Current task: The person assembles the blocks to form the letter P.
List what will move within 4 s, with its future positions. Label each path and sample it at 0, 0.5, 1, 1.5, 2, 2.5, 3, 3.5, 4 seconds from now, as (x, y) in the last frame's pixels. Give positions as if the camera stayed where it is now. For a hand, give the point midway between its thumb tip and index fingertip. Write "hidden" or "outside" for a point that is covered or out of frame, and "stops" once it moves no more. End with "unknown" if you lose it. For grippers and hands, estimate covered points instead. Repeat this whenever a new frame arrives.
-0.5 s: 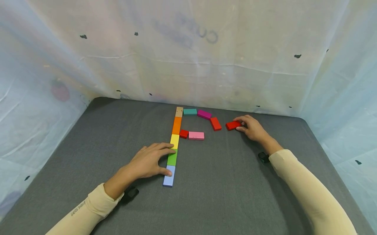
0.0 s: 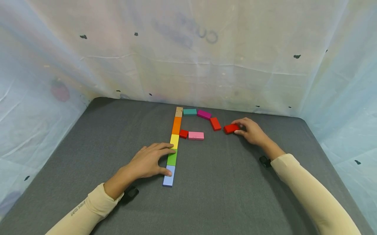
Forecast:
red rectangular block: (232, 129) (225, 131) (217, 133) (213, 134) stops
right hand: (232, 128) (225, 131) (218, 132) (213, 134) stops

